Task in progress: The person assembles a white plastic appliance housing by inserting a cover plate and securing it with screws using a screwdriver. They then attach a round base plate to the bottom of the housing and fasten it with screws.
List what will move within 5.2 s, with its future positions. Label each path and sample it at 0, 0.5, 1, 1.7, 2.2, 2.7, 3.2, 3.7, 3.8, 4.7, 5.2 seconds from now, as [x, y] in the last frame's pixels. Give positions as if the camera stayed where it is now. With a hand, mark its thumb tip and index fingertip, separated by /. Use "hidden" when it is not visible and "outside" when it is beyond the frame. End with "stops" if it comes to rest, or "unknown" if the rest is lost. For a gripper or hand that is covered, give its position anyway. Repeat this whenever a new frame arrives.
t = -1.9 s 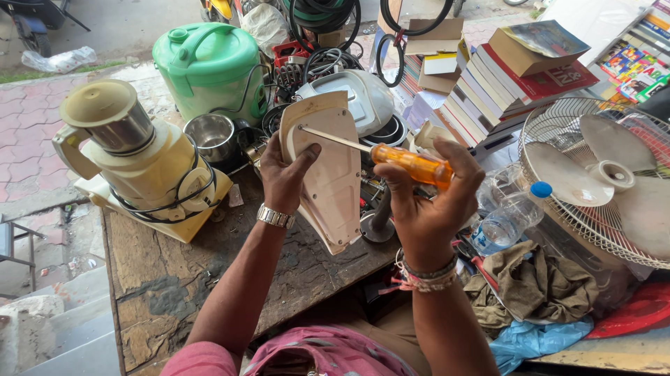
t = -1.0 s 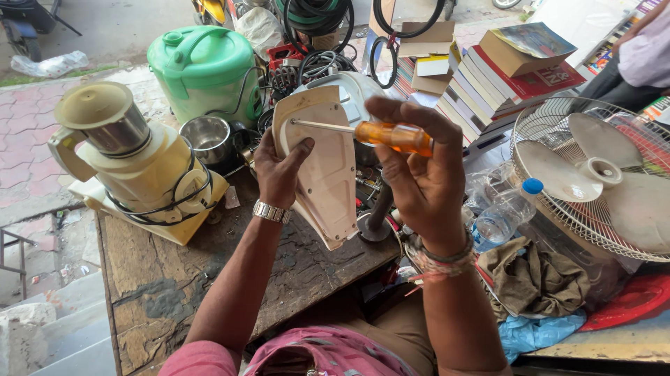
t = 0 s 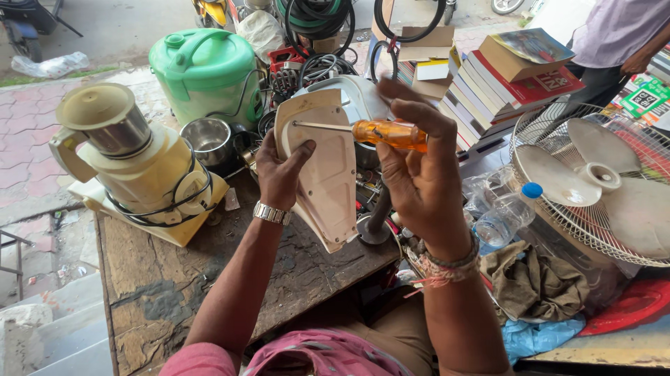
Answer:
white plastic appliance housing: [319, 168] [316, 168] [316, 170] [318, 169] [305, 147] [269, 106] stops
orange-handled screwdriver: [368, 132] [367, 127] [367, 127] [367, 116] [379, 118] [393, 192] [387, 189] [366, 184] [363, 177] [367, 180] [357, 189]
left hand: [310, 147]/[295, 129] [308, 146]/[293, 128] [306, 146]/[292, 127] [308, 146]/[292, 125] [289, 118]/[274, 101] [235, 66]/[225, 55] [233, 66]/[223, 55] [233, 67]/[222, 56] [234, 68]/[224, 58] [234, 74]/[223, 62] [236, 74]/[224, 63]
right hand: [372, 143]/[397, 107] [368, 129]/[402, 91] [365, 131]/[405, 86] [371, 121]/[396, 86] [392, 128]/[431, 98] [400, 204]/[437, 176] [392, 201]/[429, 172] [367, 193]/[394, 148] [362, 186]/[395, 140] [361, 199]/[388, 161] [352, 200]/[375, 158]

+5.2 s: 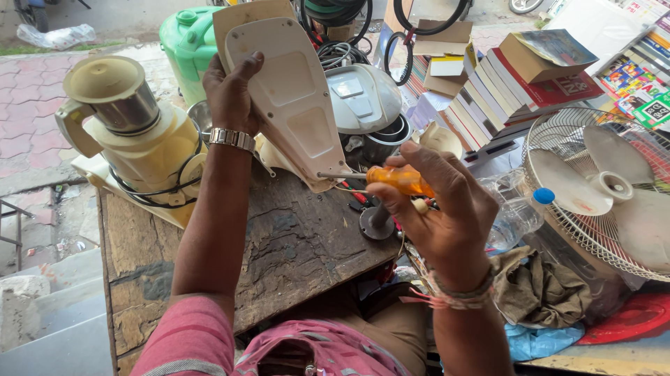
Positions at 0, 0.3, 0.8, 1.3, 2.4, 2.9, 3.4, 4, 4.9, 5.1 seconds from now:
white plastic appliance housing: [285, 96] [285, 94] [285, 95] [285, 100] [288, 96] [286, 96] [286, 99] [297, 115] stops
orange-handled screwdriver: [382, 179] [382, 183] [389, 172] [385, 174] [433, 165] [428, 164] [432, 133] [423, 120] [415, 114] [413, 111]
left hand: [257, 56]/[245, 44] [257, 54]/[246, 42] [258, 55]/[247, 42] [259, 56]/[248, 44] [257, 53]/[246, 40] [255, 54]/[246, 43] [259, 58]/[248, 44] [278, 78]/[263, 60] stops
right hand: [375, 190]/[404, 148] [382, 198]/[402, 165] [387, 179]/[425, 138] [386, 185]/[417, 149] [430, 169]/[479, 138] [430, 167]/[476, 137] [450, 123]/[487, 98] [438, 117]/[477, 94] [411, 116]/[453, 72] [406, 112]/[461, 66]

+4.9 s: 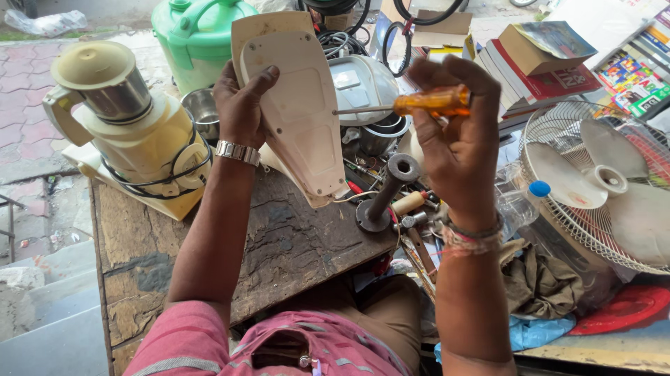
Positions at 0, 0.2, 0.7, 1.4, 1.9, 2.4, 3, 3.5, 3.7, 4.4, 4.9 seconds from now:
white plastic appliance housing: [291, 109] [290, 110] [289, 107] [290, 109] [289, 110] [290, 112] [290, 109] [292, 112] [290, 111] [292, 189] [301, 192]
orange-handled screwdriver: [409, 104] [408, 102] [410, 100] [415, 104] [412, 103] [413, 107] [409, 97] [413, 93] [415, 100] [401, 234] [345, 213]
left hand: [270, 72]/[256, 53] [270, 72]/[257, 52] [268, 71]/[256, 53] [269, 73]/[257, 54] [269, 75]/[256, 54] [270, 75]/[257, 54] [270, 73]/[258, 55] [272, 76]/[259, 54] [272, 81]/[259, 58] [274, 187]/[261, 166] [291, 209]/[269, 180]
right hand: [405, 106]/[449, 61] [401, 102]/[457, 54] [409, 104]/[446, 64] [412, 109]/[442, 73] [412, 99]/[448, 64] [405, 104]/[451, 72] [409, 96]/[441, 59] [411, 87]/[441, 58] [414, 96]/[454, 65] [403, 238]/[419, 227] [345, 217]/[342, 203]

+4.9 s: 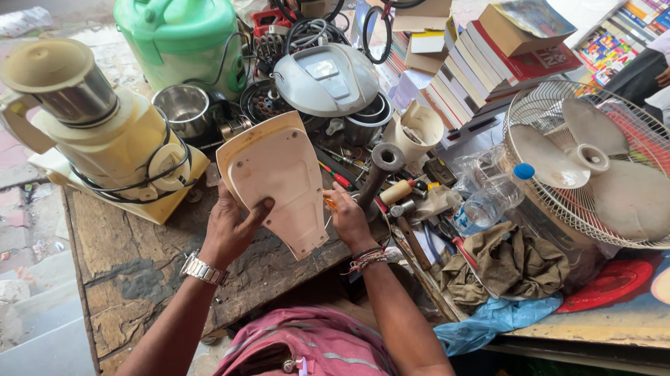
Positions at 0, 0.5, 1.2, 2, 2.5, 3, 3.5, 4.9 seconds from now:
white plastic appliance housing: [278, 184] [285, 180] [284, 177] [288, 179] [281, 180] [263, 150] [268, 123] [291, 181]
round grey-white base plate: [327, 79] [327, 79] [327, 79] [333, 66] [471, 114] [431, 257] [309, 206] [297, 231]
left hand: [269, 202]/[245, 174] [284, 219]/[266, 185] [283, 219]/[264, 187] [285, 220]/[270, 179] [271, 209]/[268, 182] [237, 159]/[232, 137] [249, 170]/[249, 141] [274, 189]/[284, 174]
right hand: [330, 206]/[326, 192] [330, 223]/[330, 199] [330, 146]/[327, 141] [331, 102]/[342, 97] [461, 215]/[508, 195] [486, 343]/[503, 319] [341, 264]/[344, 264] [290, 261]/[330, 212]

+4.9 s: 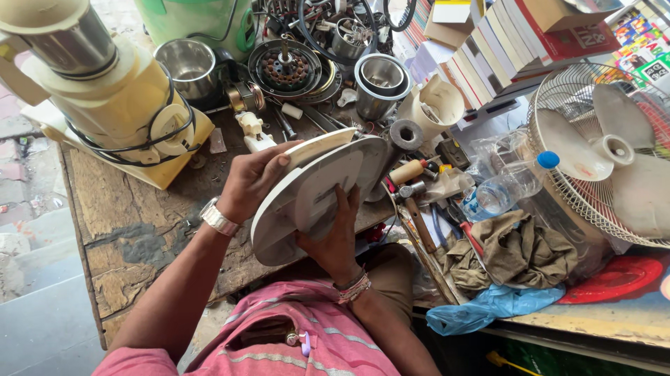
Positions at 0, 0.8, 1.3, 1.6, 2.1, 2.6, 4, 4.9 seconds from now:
white plastic appliance housing: [304, 149] [283, 129] [257, 116] [252, 122] [285, 140] [295, 142] hidden hidden
round grey-white base plate: [319, 198] [313, 184] [304, 182] [302, 182] [351, 213] [320, 194] [285, 148] [288, 160]
left hand: [286, 157]/[297, 141] [273, 140]/[281, 129] [221, 122]/[262, 127] [252, 175]/[280, 183] [266, 164]/[299, 170] [281, 174]/[297, 170] [244, 136]/[267, 136] [260, 144]/[257, 122]
right hand: [296, 233]/[341, 185] [292, 227]/[340, 171] [287, 226]/[330, 165] [286, 227]/[329, 166] [315, 246]/[381, 211] [301, 230]/[352, 190] [334, 203]/[331, 197] [333, 203]/[330, 199]

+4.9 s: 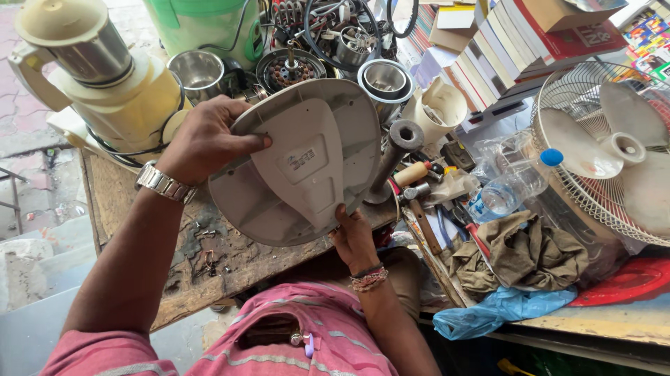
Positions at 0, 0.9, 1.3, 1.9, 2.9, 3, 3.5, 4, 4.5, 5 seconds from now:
round grey-white base plate: [294, 162] [320, 198] [322, 201] stops
small metal screw: hidden hidden hidden [216, 231] [340, 205] [353, 189] [345, 178] hidden hidden hidden
left hand: [266, 146]/[264, 126] [298, 198]/[299, 156] [214, 203]/[206, 195] [209, 233]/[212, 231] [331, 201]/[337, 144] [325, 184]/[321, 137] [317, 171]/[318, 163] stops
right hand: [340, 206]/[337, 203] [344, 224]/[377, 196] [361, 239]/[377, 220] [362, 250]/[363, 239] [347, 210]/[346, 200] [353, 194]/[357, 185] [345, 182]/[349, 172] [343, 178]/[348, 170] [339, 175]/[346, 169] [340, 174]/[348, 174]

